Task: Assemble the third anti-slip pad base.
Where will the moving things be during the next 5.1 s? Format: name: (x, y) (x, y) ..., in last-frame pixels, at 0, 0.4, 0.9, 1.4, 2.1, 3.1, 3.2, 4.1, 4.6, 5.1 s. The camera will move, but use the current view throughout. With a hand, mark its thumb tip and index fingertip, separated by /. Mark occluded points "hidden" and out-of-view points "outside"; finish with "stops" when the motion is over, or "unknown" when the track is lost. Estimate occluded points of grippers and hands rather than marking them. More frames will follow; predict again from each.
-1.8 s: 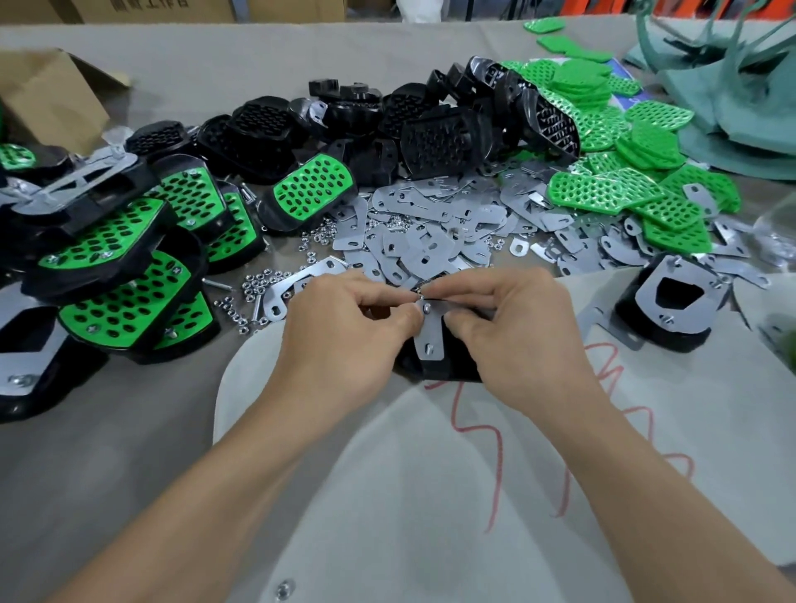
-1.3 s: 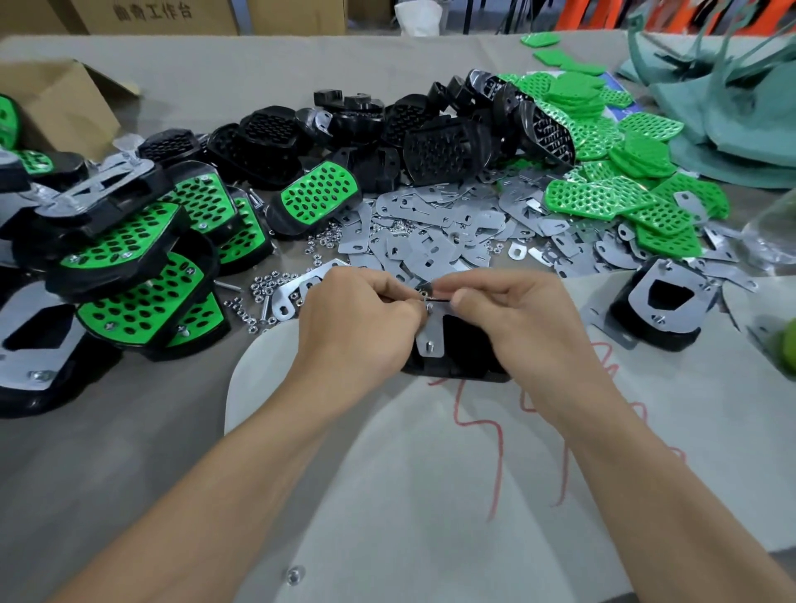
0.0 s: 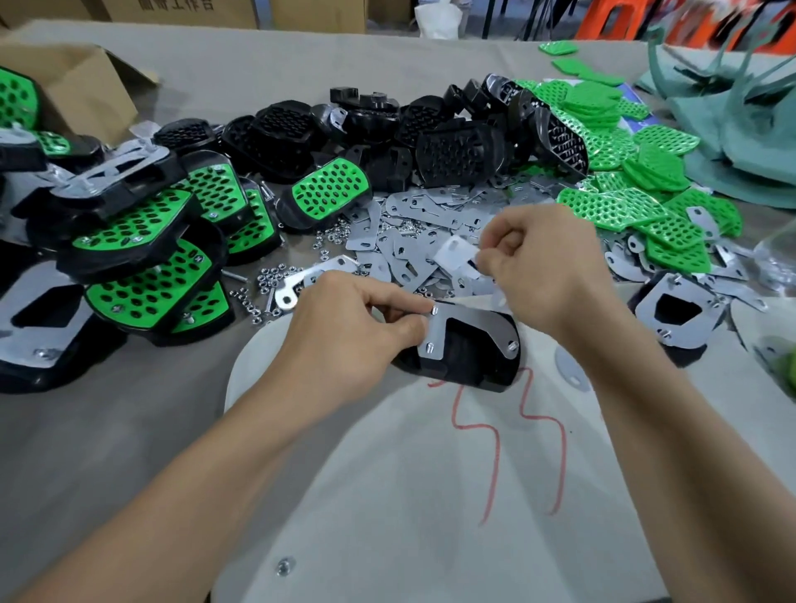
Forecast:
black pad base with screws and plate: (458, 346) (455, 349) (451, 349) (453, 345) (461, 347) (463, 352) (460, 352) (437, 329) stops
gray L-shaped metal bracket: (463, 261) (451, 308) (446, 320) (438, 351) (463, 367) (452, 367) (451, 365) (465, 326) (453, 327) (454, 334)
left hand: (424, 317)/(434, 306) (428, 321)/(424, 315) (426, 320)/(419, 314) (416, 316)/(420, 311) (427, 326)/(417, 320) (437, 311)/(455, 299) (437, 306)/(457, 300) (395, 354)/(436, 318) (463, 342)/(431, 325) (473, 373)/(429, 338)
right hand: (485, 257)/(485, 264) (491, 323)/(475, 320) (489, 354)/(455, 357) (474, 389)/(449, 377) (516, 378)/(518, 311) (454, 373)/(468, 312) (454, 373)/(479, 327) (427, 321)/(477, 364) (474, 354)/(483, 369) (443, 294)/(463, 301)

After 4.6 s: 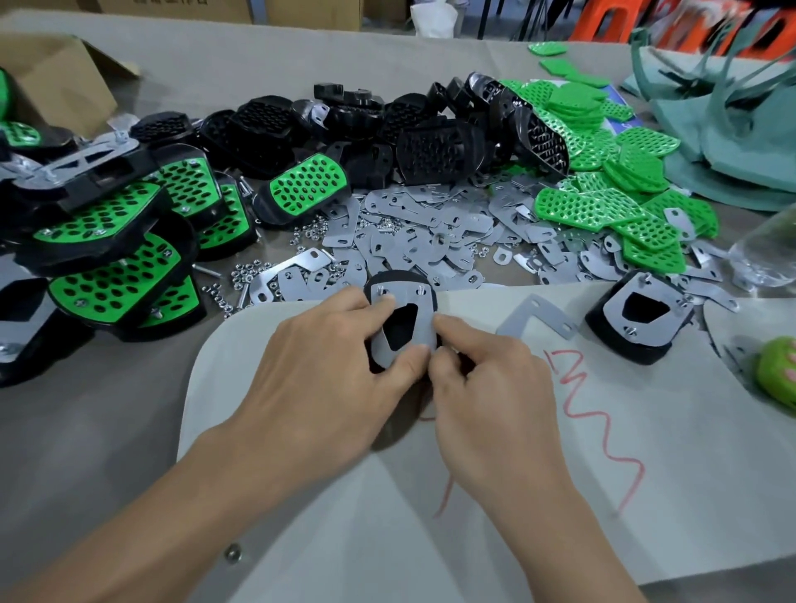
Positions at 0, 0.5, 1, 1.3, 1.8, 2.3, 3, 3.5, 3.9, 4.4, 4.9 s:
black pad base with screws and plate: (403, 323) (405, 326) (401, 326) (401, 326) (404, 323) (400, 305) stops
gray L-shaped metal bracket: (423, 323) (425, 330) (412, 304) (414, 302) (426, 322) (422, 302) (422, 302) (421, 304) (423, 305) (423, 308) (423, 313)
small silver nut: hidden hidden hidden hidden hidden hidden hidden hidden (387, 221) (416, 238) (378, 269)
left hand: (428, 338)/(402, 321) (440, 369)/(399, 335) (441, 368)/(406, 323) (446, 371)/(400, 341) (437, 361)/(396, 318) (435, 336)/(403, 285) (433, 350)/(397, 269) (408, 360)/(397, 273) (414, 358)/(396, 273) (413, 338)/(394, 274) (413, 337)/(399, 298)
right hand: (444, 351)/(453, 366) (415, 290)/(435, 298) (413, 302)/(422, 282) (418, 303)/(423, 281) (504, 258)/(471, 251) (447, 233)/(409, 237) (406, 207)/(399, 207) (399, 222)/(398, 223) (393, 210)/(391, 211) (424, 241)/(413, 238) (382, 264)/(373, 261)

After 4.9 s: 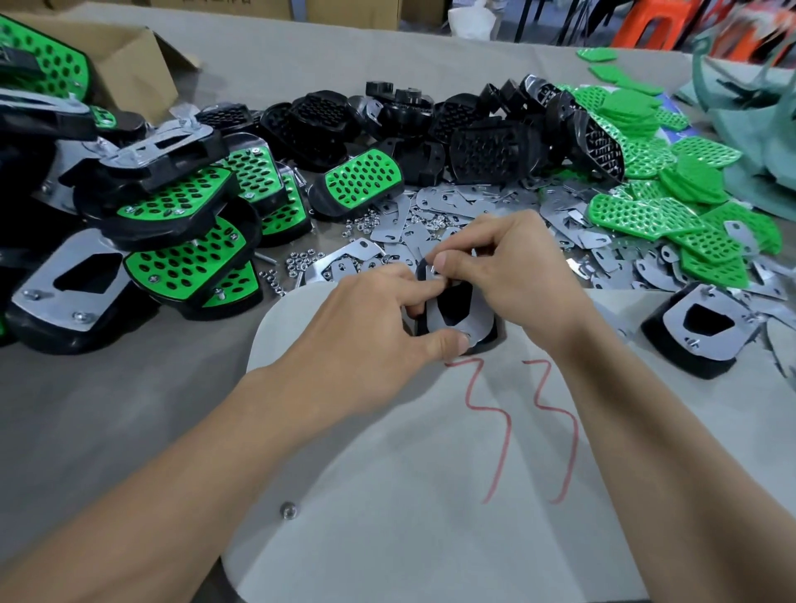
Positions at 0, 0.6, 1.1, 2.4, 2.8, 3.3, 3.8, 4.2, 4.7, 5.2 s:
small silver nut: hidden hidden hidden hidden hidden hidden (416, 226) (442, 228) (436, 256) (433, 268)
left hand: (472, 333)/(454, 294) (468, 336)/(453, 277) (466, 338)/(448, 281) (442, 313)/(443, 280) (443, 313)/(444, 281) (445, 311)/(445, 283) (443, 311)/(444, 278) (446, 312)/(446, 281) (444, 311)/(455, 285) (434, 305)/(447, 280)
right hand: (436, 260)/(429, 256) (437, 264)/(429, 260) (435, 269)/(419, 266) (449, 219)/(432, 219) (459, 202)/(465, 196) (440, 213)/(458, 213) (417, 225)/(421, 219) (443, 229)/(440, 233) (442, 256)/(441, 260) (441, 266)/(431, 265)

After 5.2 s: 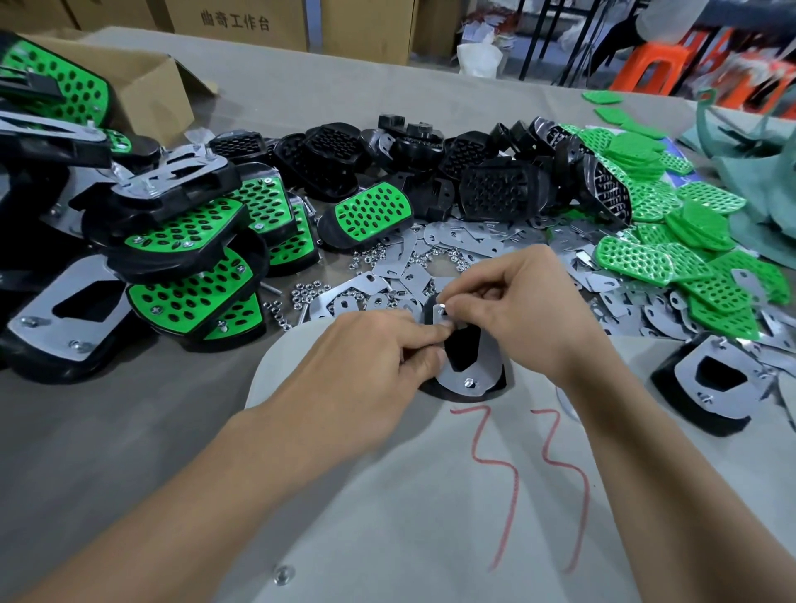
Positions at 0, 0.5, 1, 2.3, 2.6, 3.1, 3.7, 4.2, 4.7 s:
left hand: (442, 349)/(455, 321) (442, 353)/(450, 318) (441, 350)/(446, 319) (441, 348)/(451, 321) (442, 349)/(452, 320) (442, 346)/(450, 316) (443, 315)/(451, 308) (443, 297)/(438, 296) (444, 292)/(441, 287)
right hand: (450, 306)/(440, 305) (444, 310)/(442, 306) (450, 315)/(442, 306) (512, 311)/(447, 318) (511, 310)/(450, 314) (473, 317)/(451, 287) (453, 336)/(449, 304) (454, 333)/(452, 311) (450, 336)/(456, 315)

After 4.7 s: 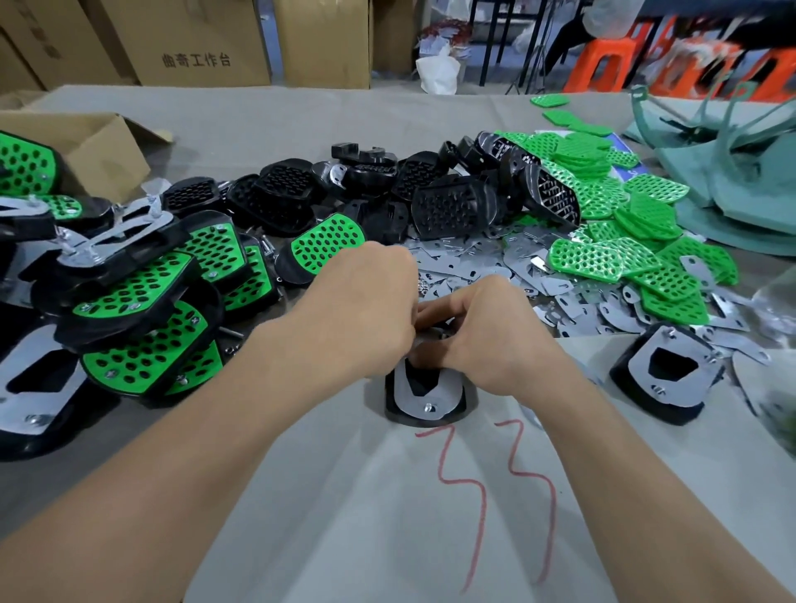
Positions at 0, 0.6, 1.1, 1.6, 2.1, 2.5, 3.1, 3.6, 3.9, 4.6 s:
small silver nut: hidden hidden hidden hidden hidden (409, 272) (438, 311) (438, 323) (429, 335) (429, 335)
left hand: (400, 317)/(397, 312) (408, 323)/(401, 323) (394, 310)/(394, 324) (411, 324)/(420, 320) (426, 334)/(426, 323) (432, 346)/(425, 324) (421, 348)/(414, 332) stops
right hand: (411, 359)/(411, 339) (411, 360)/(407, 329) (412, 361)/(403, 318) (443, 262)/(424, 257) (433, 263)/(428, 254) (421, 257)/(417, 255) (451, 318)/(435, 309) (450, 325)/(434, 318) (446, 333)/(422, 331) (438, 335)/(422, 320)

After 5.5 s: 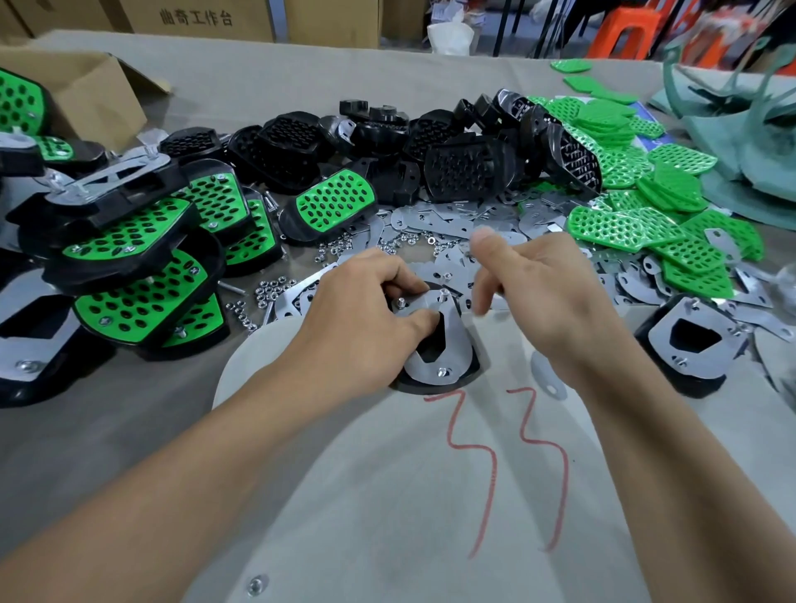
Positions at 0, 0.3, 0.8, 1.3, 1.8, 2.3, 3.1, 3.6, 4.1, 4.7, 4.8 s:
gray L-shaped metal bracket: (455, 334) (457, 341) (456, 348) (457, 342) (456, 340) (455, 339) (459, 341) (461, 340) (463, 340) (462, 349) (464, 348)
right hand: (468, 231)/(457, 298) (461, 241)/(443, 290) (436, 306)/(428, 304) (453, 299)/(451, 298) (461, 237)/(463, 292) (465, 240)/(446, 300) (470, 243)/(450, 297) (472, 246)/(450, 288) (466, 302)/(444, 296) (444, 292)/(465, 304) (444, 296)/(452, 302)

